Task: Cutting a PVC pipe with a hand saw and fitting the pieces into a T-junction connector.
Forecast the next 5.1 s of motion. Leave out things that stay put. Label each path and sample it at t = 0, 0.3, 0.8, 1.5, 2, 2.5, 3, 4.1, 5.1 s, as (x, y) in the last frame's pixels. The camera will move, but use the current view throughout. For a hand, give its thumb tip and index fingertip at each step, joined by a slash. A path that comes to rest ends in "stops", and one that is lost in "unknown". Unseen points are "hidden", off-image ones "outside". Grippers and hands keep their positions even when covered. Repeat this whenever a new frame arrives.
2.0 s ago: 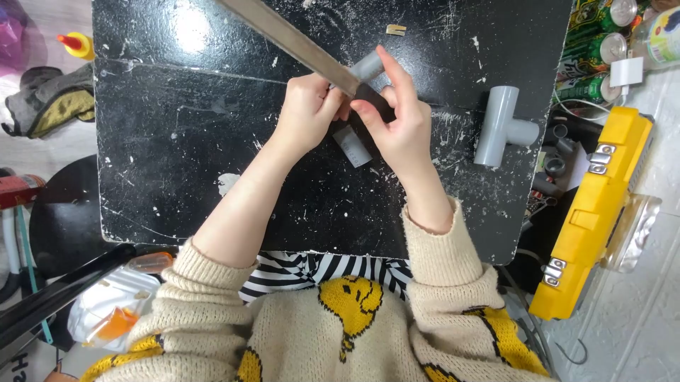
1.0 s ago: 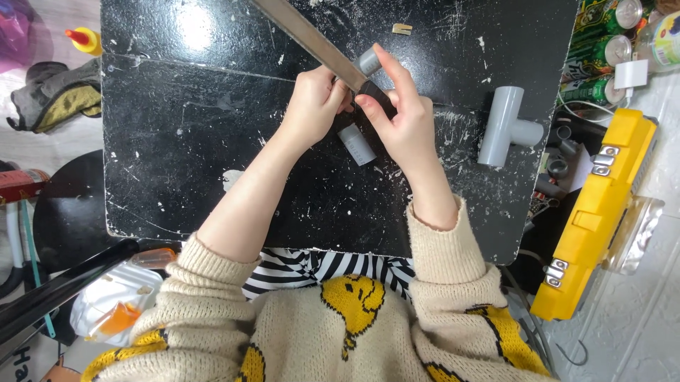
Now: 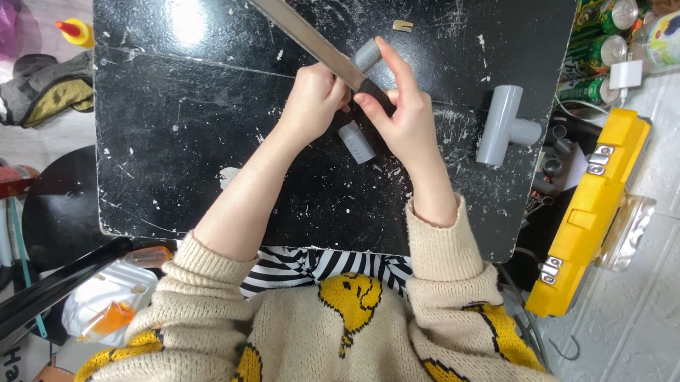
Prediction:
hand saw with black handle: (319, 47) (340, 37) (360, 23) (345, 32) (349, 37) (346, 30) (353, 37) (354, 43) (359, 35)
gray PVC pipe with slanted cut end: (361, 60) (361, 60) (354, 59) (355, 66) (347, 67) (344, 67) (344, 66) (343, 65) (341, 54)
left hand: (343, 72)/(352, 89) (346, 76)/(347, 90) (340, 73)/(348, 56) (349, 64)/(336, 74) (331, 59)/(332, 64) (335, 59)/(330, 69) (333, 57)/(330, 66) (332, 52)/(327, 67) (327, 51)/(329, 54)
right hand: (357, 97)/(380, 43) (367, 90)/(388, 43) (387, 83)/(386, 68) (379, 83)/(381, 86) (377, 91)/(385, 102) (375, 93)/(383, 103) (377, 99)/(390, 123) (376, 102)/(388, 125) (382, 91)/(378, 88)

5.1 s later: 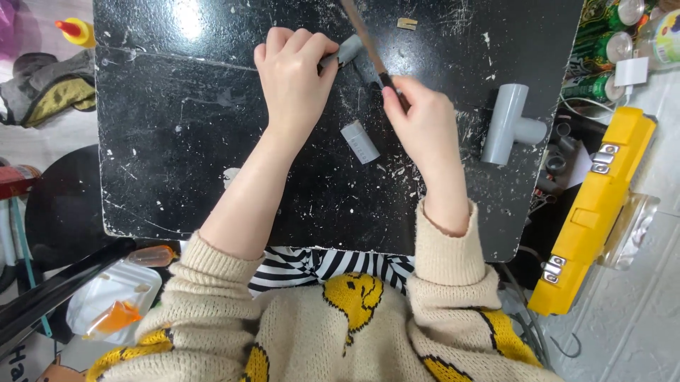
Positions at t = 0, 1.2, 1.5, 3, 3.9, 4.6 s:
hand saw with black handle: (362, 34) (361, 24) (348, 28) (344, 26) stops
gray PVC pipe with slanted cut end: (343, 53) (346, 50) (348, 66) (351, 58) stops
left hand: (330, 51)/(331, 54) (337, 53)/(337, 52) (336, 65)/(343, 62) (328, 54)/(334, 58) (324, 50)/(331, 61) (334, 52)/(334, 56)

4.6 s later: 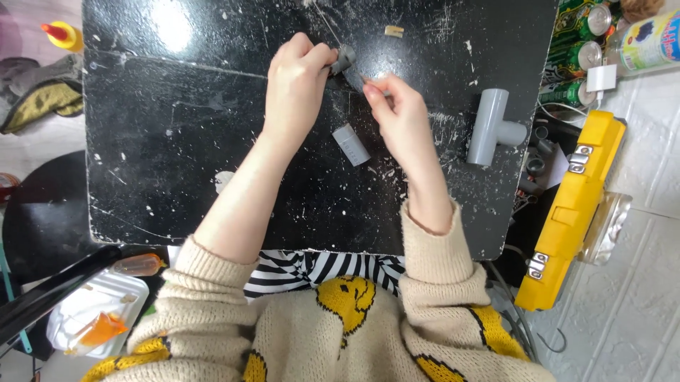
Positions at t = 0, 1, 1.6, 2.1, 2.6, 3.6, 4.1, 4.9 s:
hand saw with black handle: (331, 34) (335, 37) (337, 37) (339, 47) (334, 39) (336, 42) (346, 53) (346, 46)
right hand: (366, 90)/(363, 99) (368, 92)/(367, 101) (365, 84)/(367, 103) (381, 98)/(384, 116) (359, 89)/(362, 102) (365, 89)/(371, 110) (389, 102)/(389, 118) (371, 90)/(374, 105)

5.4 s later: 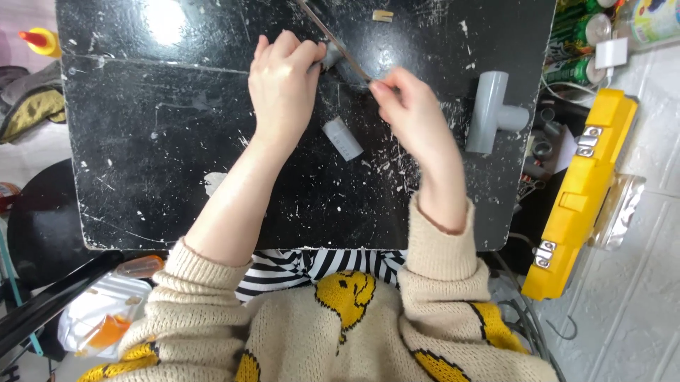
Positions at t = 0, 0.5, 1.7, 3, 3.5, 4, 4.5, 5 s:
gray PVC pipe with slanted cut end: (329, 56) (333, 55) (331, 51) (324, 42) (325, 41) (324, 44) stops
left hand: (319, 52)/(315, 58) (317, 53)/(316, 58) (311, 57)/(317, 54) (309, 46)/(309, 54) (307, 45)/(307, 56) (307, 44)/(308, 55) (301, 55)/(311, 55) (308, 50)/(312, 57)
right hand: (374, 89)/(375, 103) (361, 84)/(363, 95) (371, 82)/(360, 103) (380, 98)/(374, 82) (363, 89)/(359, 70) (380, 90)/(370, 78) (359, 84)/(354, 72) (369, 89)/(362, 81)

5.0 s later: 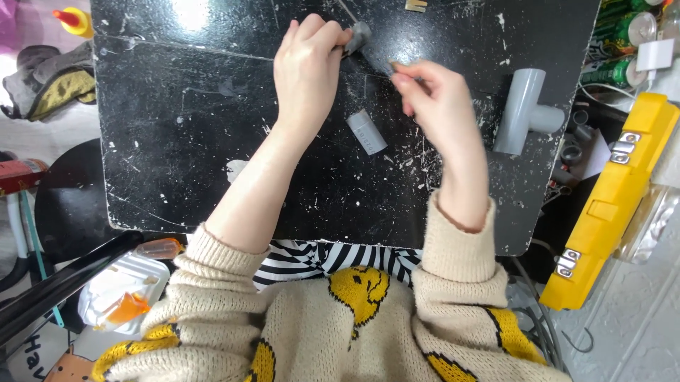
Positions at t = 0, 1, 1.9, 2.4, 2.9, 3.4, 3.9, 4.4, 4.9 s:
hand saw with black handle: (358, 25) (367, 15) (390, 14) (374, 19) (366, 19) (368, 23) (373, 16) (369, 17) (365, 13)
gray PVC pipe with slanted cut end: (356, 37) (366, 49) (363, 43) (366, 45) (366, 45) (366, 46) (374, 46) stops
left hand: (336, 39)/(340, 46) (362, 53)/(363, 50) (371, 55)/(356, 47) (372, 58)/(355, 48) (371, 57)/(357, 46) (371, 57)/(352, 54) (379, 60)/(365, 41) (369, 48)/(366, 39) (367, 50)/(368, 40)
right hand: (397, 82)/(390, 74) (388, 67)/(389, 53) (399, 69)/(388, 63) (391, 72)/(385, 73) (386, 76)/(390, 87) (388, 76)/(393, 94) (391, 73)/(391, 85) (391, 75)/(386, 70) (389, 75)/(387, 72)

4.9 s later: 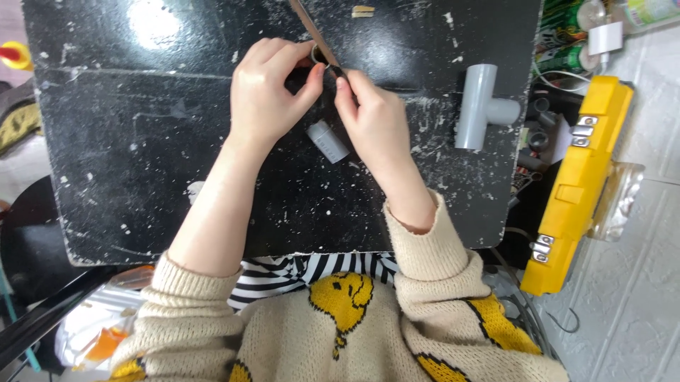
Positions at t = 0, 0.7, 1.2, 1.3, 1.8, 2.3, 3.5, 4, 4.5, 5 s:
hand saw with black handle: (308, 24) (300, 12) (296, 14) (295, 13) (294, 15) (290, 21) (282, 14) (268, 19) (275, 31) (272, 39)
gray PVC pipe with slanted cut end: (319, 55) (320, 56) (320, 58) (318, 57) (319, 60) (325, 59) (327, 33) (324, 35) (332, 48) (323, 55)
left hand: (315, 61)/(314, 51) (314, 60)/(315, 47) (317, 62)/(314, 47) (316, 61)/(311, 51) (322, 63)/(309, 55) (327, 64)/(312, 62) (306, 62)/(302, 61) (301, 65)/(293, 70) (319, 83)/(297, 81) (321, 94)/(319, 26)
right hand: (340, 83)/(339, 80) (342, 86)/(342, 91) (340, 86)/(339, 83) (339, 86)/(338, 81) (343, 86)/(341, 83) (343, 89)/(343, 92) (332, 89)/(338, 65) (324, 91)/(337, 66) (329, 94)/(347, 49) (331, 100)/(341, 58)

